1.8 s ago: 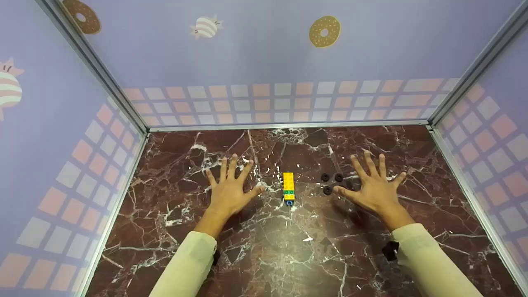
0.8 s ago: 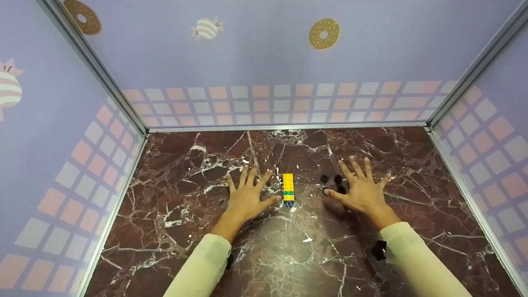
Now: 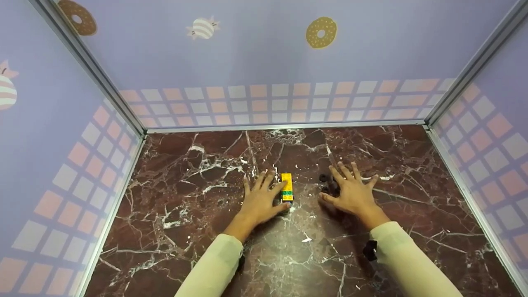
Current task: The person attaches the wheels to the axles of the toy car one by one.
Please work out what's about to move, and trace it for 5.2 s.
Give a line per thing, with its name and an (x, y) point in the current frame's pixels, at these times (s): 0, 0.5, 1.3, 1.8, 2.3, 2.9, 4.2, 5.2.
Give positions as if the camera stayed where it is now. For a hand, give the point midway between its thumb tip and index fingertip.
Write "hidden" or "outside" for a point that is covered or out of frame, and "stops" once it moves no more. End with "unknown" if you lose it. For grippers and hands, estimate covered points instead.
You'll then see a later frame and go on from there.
small black wheel: (325, 191) (325, 191) (325, 191) (325, 191) (325, 191) (326, 190) (325, 187) (315, 182)
right hand: (323, 177) (321, 179) (320, 185) (320, 186) (320, 186) (321, 186) (321, 183) (311, 178)

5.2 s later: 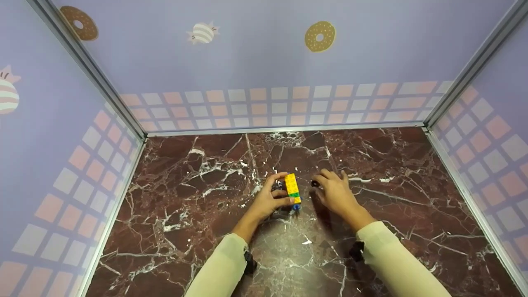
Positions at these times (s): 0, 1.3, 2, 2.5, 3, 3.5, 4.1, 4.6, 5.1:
small black wheel: (315, 184) (302, 181) stops
right hand: (311, 180) (296, 178) stops

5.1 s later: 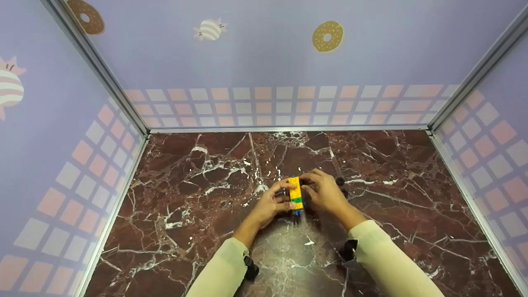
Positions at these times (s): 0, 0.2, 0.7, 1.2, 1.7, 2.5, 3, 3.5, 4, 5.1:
small black wheel: (345, 194) (345, 194) (345, 194) (345, 194) (345, 194) (345, 194) (345, 194) (342, 194) (342, 194) (329, 190)
right hand: (298, 179) (298, 178) (298, 178) (298, 177) (301, 177) (323, 185) (333, 190) (337, 190) (337, 191) (325, 187)

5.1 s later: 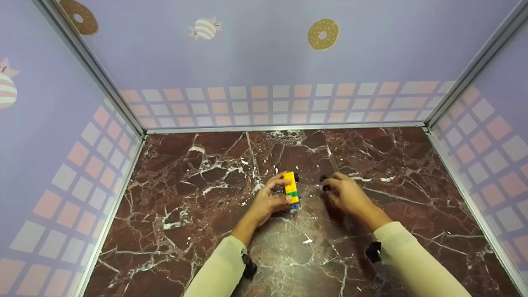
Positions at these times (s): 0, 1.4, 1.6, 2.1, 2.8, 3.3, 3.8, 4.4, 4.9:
small black wheel: (327, 188) (304, 192) (303, 193) (301, 194) stops
right hand: (322, 185) (299, 190) stops

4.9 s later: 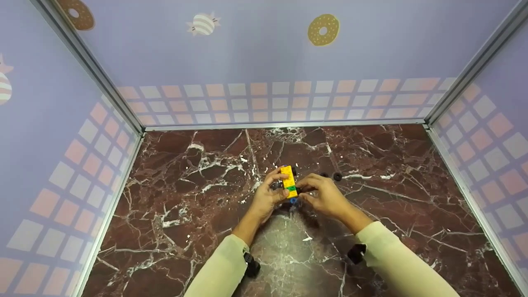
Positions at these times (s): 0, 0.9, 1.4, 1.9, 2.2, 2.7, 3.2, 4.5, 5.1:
left hand: (286, 181) (282, 176) (287, 175) (286, 174) (284, 174) (283, 173) (281, 170) (282, 164) (285, 165)
right hand: (295, 189) (295, 181) (294, 164) (291, 165) (293, 165) (297, 164) (301, 168) (297, 180) (295, 180)

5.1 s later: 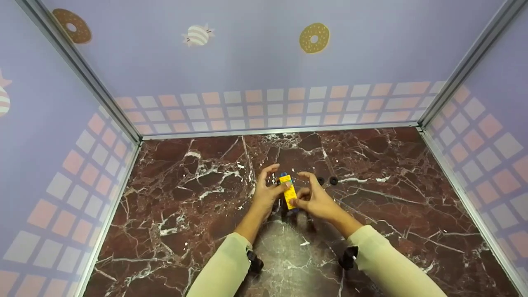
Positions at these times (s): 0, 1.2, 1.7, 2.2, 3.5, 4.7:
left hand: (281, 170) (284, 174) (284, 175) (280, 174) (282, 177) (283, 181)
right hand: (291, 185) (290, 182) (290, 183) (298, 180) (315, 183) (312, 180)

